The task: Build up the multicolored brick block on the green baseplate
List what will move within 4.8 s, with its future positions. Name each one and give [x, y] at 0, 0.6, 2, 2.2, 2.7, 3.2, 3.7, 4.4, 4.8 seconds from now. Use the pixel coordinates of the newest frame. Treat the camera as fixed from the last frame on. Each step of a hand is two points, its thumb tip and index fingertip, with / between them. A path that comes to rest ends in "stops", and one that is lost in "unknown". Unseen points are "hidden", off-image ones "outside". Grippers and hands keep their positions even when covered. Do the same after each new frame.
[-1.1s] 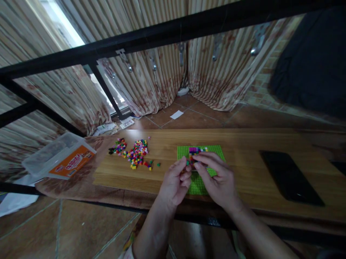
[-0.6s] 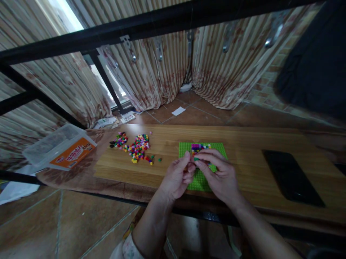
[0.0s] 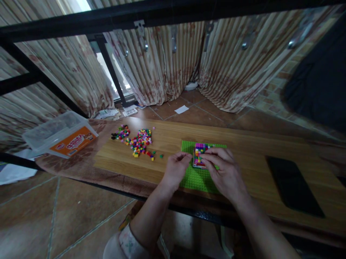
small orange brick: hidden hidden [186, 162] [185, 162] [187, 164] [205, 154] [199, 156] [201, 153] hidden
small yellow brick: hidden hidden [183, 158] [183, 157] [184, 157] [177, 154] [176, 154] [180, 153] [186, 159]
left hand: [194, 155]/[193, 160] [195, 155]/[197, 159] [172, 141]/[189, 143] [172, 141]/[190, 143] [174, 141]/[191, 143] [169, 141]/[181, 141] [171, 141]/[180, 142] [168, 139]/[185, 139] [175, 140]/[195, 142]
right hand: [203, 160]/[199, 158] [199, 157]/[196, 158] [186, 166]/[185, 162] [186, 165]/[184, 164] [189, 167]/[186, 168] [208, 157]/[205, 158] [201, 157]/[199, 158] [203, 157]/[200, 155] [188, 161]/[184, 160]

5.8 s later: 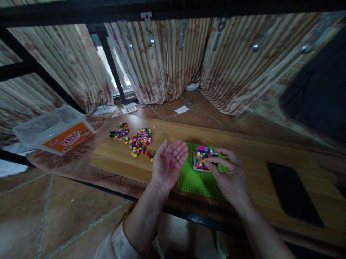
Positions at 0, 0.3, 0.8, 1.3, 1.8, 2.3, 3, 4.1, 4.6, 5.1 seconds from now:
small magenta brick: [172, 164] [173, 163] [175, 165] [178, 166] [184, 168] [195, 165] [207, 160] hidden hidden hidden
left hand: [167, 141]/[179, 141] [168, 141]/[179, 142] [169, 141]/[181, 143] [168, 140]/[189, 142] [179, 143]/[201, 146] [175, 143]/[193, 146] [196, 156]/[197, 155] [196, 157]/[196, 156] [159, 155]/[161, 153] [152, 161]/[150, 155]
right hand: [207, 162]/[205, 161] [205, 160]/[205, 161] [205, 158]/[203, 159] [199, 167]/[196, 162] [187, 171]/[183, 170] [185, 177]/[180, 180] [209, 161]/[205, 160] [210, 156]/[215, 148] [207, 156]/[213, 148] [221, 154]/[221, 149]

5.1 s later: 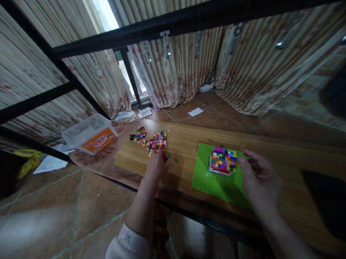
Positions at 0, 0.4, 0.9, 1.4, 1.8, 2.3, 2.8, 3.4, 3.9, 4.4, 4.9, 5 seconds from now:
small yellow brick: hidden hidden hidden [221, 169] [211, 176] [204, 171] hidden hidden hidden hidden hidden hidden
small purple brick: hidden hidden [191, 154] [219, 166] hidden hidden hidden hidden hidden hidden hidden hidden
small red brick: hidden hidden hidden [222, 168] [220, 169] [236, 160] [227, 162] [227, 161] [227, 160] hidden hidden hidden
left hand: [168, 162]/[165, 156] [167, 157]/[168, 156] [193, 158]/[192, 154] [219, 168]/[220, 165] [218, 166]/[219, 164] [217, 164]/[216, 163] [213, 159]/[212, 161] [214, 161]/[213, 162] [214, 160]/[213, 161] [208, 166]/[210, 160] [213, 161]/[213, 163] [212, 161]/[213, 164]
right hand: [241, 158]/[242, 152] [243, 157]/[242, 153] [245, 160]/[243, 154] [226, 172]/[220, 164] [224, 172]/[219, 167] [238, 166]/[231, 160] [230, 165]/[226, 158] [229, 165]/[225, 160] [229, 164]/[224, 162] [234, 166]/[231, 161] [225, 169]/[222, 165] [222, 171]/[219, 167]

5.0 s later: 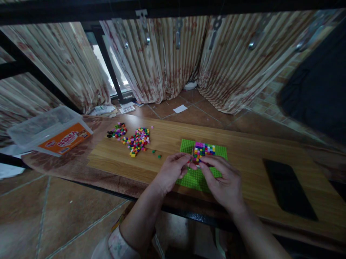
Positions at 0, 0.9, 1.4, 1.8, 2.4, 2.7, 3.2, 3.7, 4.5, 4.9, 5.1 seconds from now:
small red brick: [195, 166] [201, 163] [213, 158] [208, 159] [209, 159] [208, 159] hidden hidden hidden hidden hidden
small red brick: hidden hidden hidden hidden hidden hidden [197, 165] [199, 165] [201, 166] [202, 167] [215, 159]
left hand: [193, 157]/[194, 160] [191, 155]/[191, 157] [189, 154]/[191, 156] [191, 155]/[192, 157] [190, 155]/[191, 156] [192, 154]/[192, 157] [200, 162]/[197, 173] [205, 167]/[204, 167] [204, 165]/[197, 172] [207, 165]/[199, 171] [200, 159]/[197, 166]
right hand: [202, 166]/[199, 162] [204, 166]/[202, 163] [216, 160]/[212, 160] [210, 159]/[209, 160] [210, 159]/[208, 161] [209, 158]/[207, 160] [203, 169]/[198, 165] [197, 174]/[195, 176] [204, 170]/[201, 166] [202, 173]/[199, 168] [216, 164]/[213, 160]

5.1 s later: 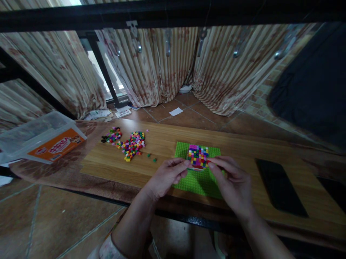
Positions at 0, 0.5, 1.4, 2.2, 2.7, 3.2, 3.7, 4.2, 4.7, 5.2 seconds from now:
small yellow brick: hidden hidden hidden [176, 174] [179, 176] [212, 162] [208, 161] stops
left hand: [193, 162]/[191, 169] [188, 160]/[185, 166] [188, 160]/[185, 165] [176, 149]/[189, 160] [182, 153]/[195, 163] [179, 155]/[180, 159] [183, 157]/[183, 160] [185, 158]/[185, 161] [189, 160]/[188, 157] [189, 158]/[188, 158]
right hand: [209, 166]/[206, 162] [209, 163]/[207, 162] [204, 162]/[206, 160] [193, 177]/[189, 172] [181, 178]/[179, 177] [214, 162]/[215, 163] [207, 162]/[209, 161] [206, 161]/[209, 161] [205, 159]/[208, 159] [204, 159]/[208, 159]

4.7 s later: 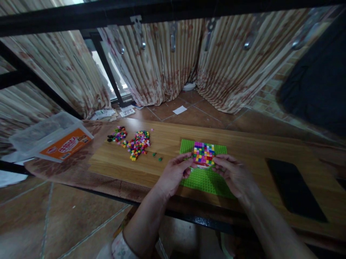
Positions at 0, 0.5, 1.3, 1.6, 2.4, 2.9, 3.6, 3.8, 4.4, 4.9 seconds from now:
small purple brick: hidden hidden [187, 172] [190, 172] [216, 163] [212, 161] [210, 162] [210, 162] hidden hidden
small dark green brick: [161, 159] [161, 159] [161, 159] [161, 159] [161, 159] [161, 159] [175, 163] [180, 164] [200, 169] [199, 169]
left hand: [196, 159]/[194, 156] [196, 157]/[194, 157] [182, 150]/[195, 156] [183, 150]/[199, 156] [156, 158]/[155, 154] [158, 160]/[157, 154] [161, 160]/[164, 161] [168, 159]/[170, 160] [198, 167]/[198, 163] [200, 167]/[199, 163]
right hand: [212, 158]/[215, 158] [211, 158]/[215, 158] [194, 177]/[191, 171] [192, 177]/[190, 172] [217, 163]/[217, 162] [213, 162]/[213, 161] [213, 161]/[210, 163] [215, 161]/[214, 159] [205, 173]/[201, 166] [203, 172]/[198, 168]

